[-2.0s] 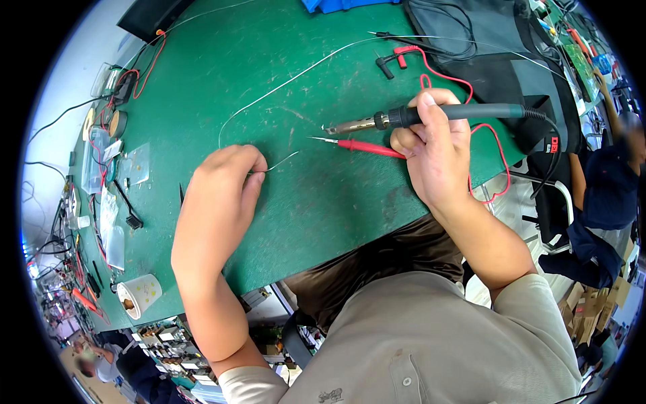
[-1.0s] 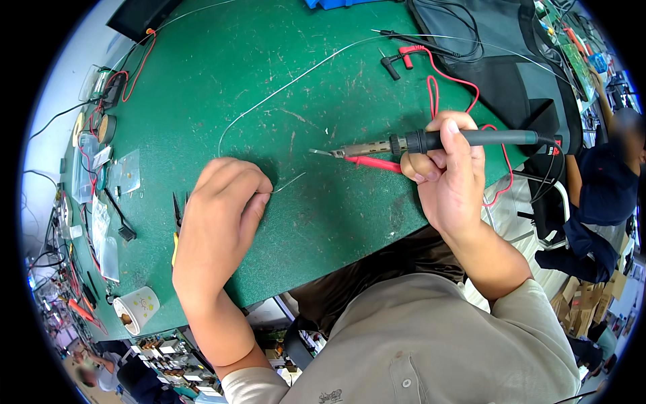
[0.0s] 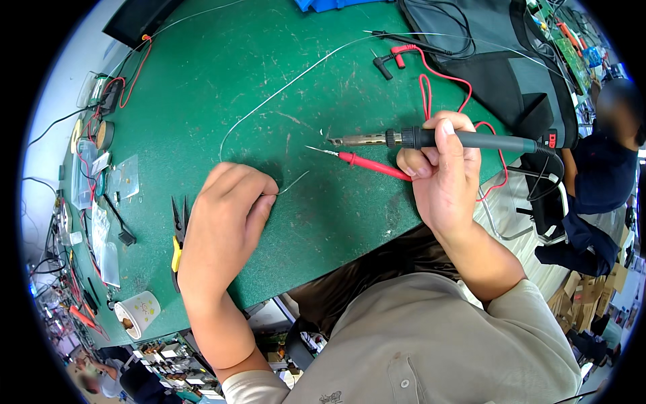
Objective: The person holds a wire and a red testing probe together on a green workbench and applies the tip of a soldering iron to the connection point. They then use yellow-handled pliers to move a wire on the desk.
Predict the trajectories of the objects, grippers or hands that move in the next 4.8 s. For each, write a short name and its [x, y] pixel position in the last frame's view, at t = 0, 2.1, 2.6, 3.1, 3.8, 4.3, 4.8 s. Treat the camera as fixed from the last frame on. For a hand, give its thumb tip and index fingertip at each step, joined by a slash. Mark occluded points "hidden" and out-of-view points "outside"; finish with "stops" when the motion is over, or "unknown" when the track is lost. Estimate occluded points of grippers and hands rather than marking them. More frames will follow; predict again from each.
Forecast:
left hand: [264, 201]/[264, 191] [290, 186]/[289, 178] unknown
right hand: [449, 121]/[433, 130] [443, 125]/[428, 134] [438, 129]/[429, 133] [445, 130]/[434, 134] [438, 129]/[431, 133] stops

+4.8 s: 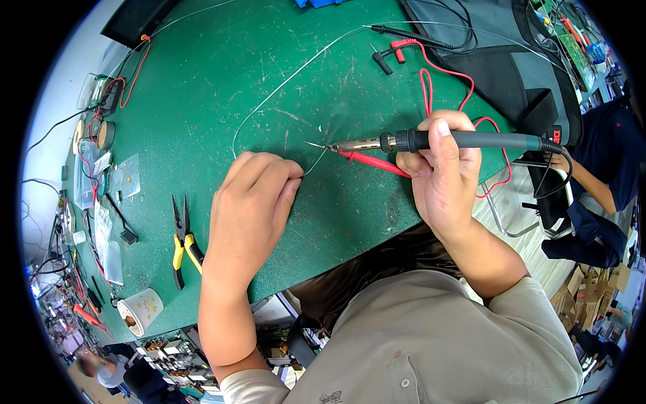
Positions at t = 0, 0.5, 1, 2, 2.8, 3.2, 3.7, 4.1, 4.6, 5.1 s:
soldering iron with dark grey handle: [421, 140] [424, 136] [425, 130] [427, 105] [428, 106] [427, 107] [425, 108] [427, 107] [427, 107] [433, 98]
long thin silver solder wire: hidden [285, 81] [285, 78] [285, 77] [290, 62] [291, 62] [291, 61] [291, 61] [292, 62] [286, 69]
red test probe with lead: [376, 163] [378, 162] [378, 158] [382, 143] stops
right hand: [438, 125]/[430, 131] [444, 122]/[434, 125] [445, 116]/[434, 119] [449, 86]/[435, 95] [446, 85]/[435, 97] [443, 87]/[434, 97] [442, 86]/[432, 97] [443, 85]/[434, 96] [446, 85]/[436, 98] [452, 78]/[440, 90]

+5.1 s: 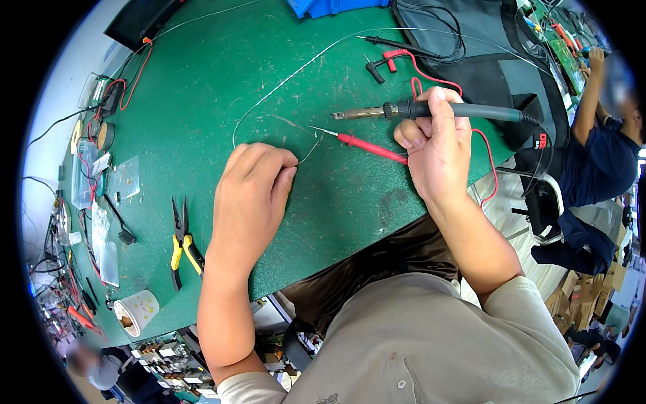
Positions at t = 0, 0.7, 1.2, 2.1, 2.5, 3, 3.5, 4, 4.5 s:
soldering iron with dark grey handle: [421, 109] [420, 102] [421, 122] [414, 111] [414, 106] [415, 100] [433, 97] [426, 123] [420, 123]
long thin silver solder wire: [285, 81] [287, 85] [272, 89] [283, 90] [280, 87] [280, 89] [284, 90] [273, 93] [276, 91]
left hand: [286, 172]/[286, 163] [283, 183]/[283, 174] [258, 178]/[255, 171] [285, 185]/[284, 178] [271, 170]/[268, 166] [275, 178]/[273, 173] [281, 172]/[278, 165] [261, 173]/[259, 165] [259, 175]/[258, 167]
right hand: [439, 91]/[428, 102] [439, 83]/[427, 93] [451, 103]/[430, 112] [434, 93]/[420, 104] [433, 89]/[421, 99] [433, 82]/[421, 93] [456, 83]/[437, 84] [431, 133]/[432, 107] [425, 119]/[416, 110]

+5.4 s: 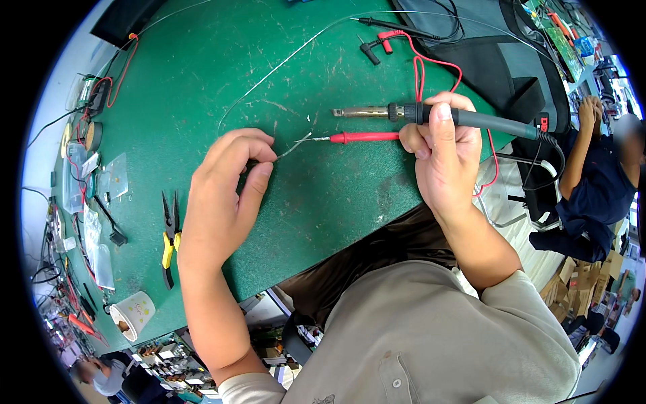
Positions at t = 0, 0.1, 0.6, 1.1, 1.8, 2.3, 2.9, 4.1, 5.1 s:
soldering iron with dark grey handle: [428, 114] [428, 114] [429, 113] [437, 111] [453, 137] [441, 174] [428, 188] [435, 195] [428, 203]
long thin silver solder wire: [270, 74] [272, 78] [283, 84] [302, 102] [285, 103] [279, 99] [273, 108] hidden hidden
red test probe with lead: [369, 136] [369, 136] [371, 143] [379, 157] stops
left hand: [265, 170]/[265, 158] [268, 175]/[269, 164] [285, 192]/[286, 181] [301, 222]/[308, 214] [284, 216]/[286, 206] [286, 200]/[290, 192] [291, 194]/[291, 188] unknown
right hand: [441, 107]/[431, 105] [444, 106]/[430, 103] [442, 106]/[431, 104] [455, 100]/[434, 96] [454, 127]/[452, 121] [418, 166]/[435, 163] [393, 178]/[413, 177] [406, 185]/[425, 182] [394, 196]/[417, 192]

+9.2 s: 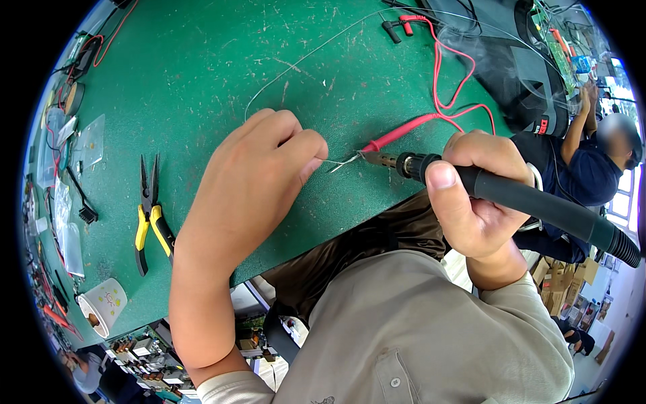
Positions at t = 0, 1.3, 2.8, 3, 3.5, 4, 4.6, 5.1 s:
soldering iron with dark grey handle: [461, 178] [466, 110] [461, 119] [474, 142] [484, 201] [470, 215] [475, 218] [483, 203]
long thin silver solder wire: [296, 64] [301, 60] [307, 64] [306, 69] [316, 84] [315, 86] [317, 86] [300, 49]
left hand: [308, 161]/[308, 153] [310, 161]/[313, 153] [308, 173]/[307, 167] [305, 183]/[303, 179] [321, 205]/[329, 202] [322, 208]/[330, 208] [325, 208]/[327, 215] [278, 150]/[278, 147]
right hand: [423, 166]/[448, 165] [468, 111]/[477, 99] [467, 120]/[469, 108] [475, 145]/[481, 131] [466, 209]/[487, 186] [442, 224]/[467, 200] [449, 226]/[475, 202] [463, 212]/[488, 189]

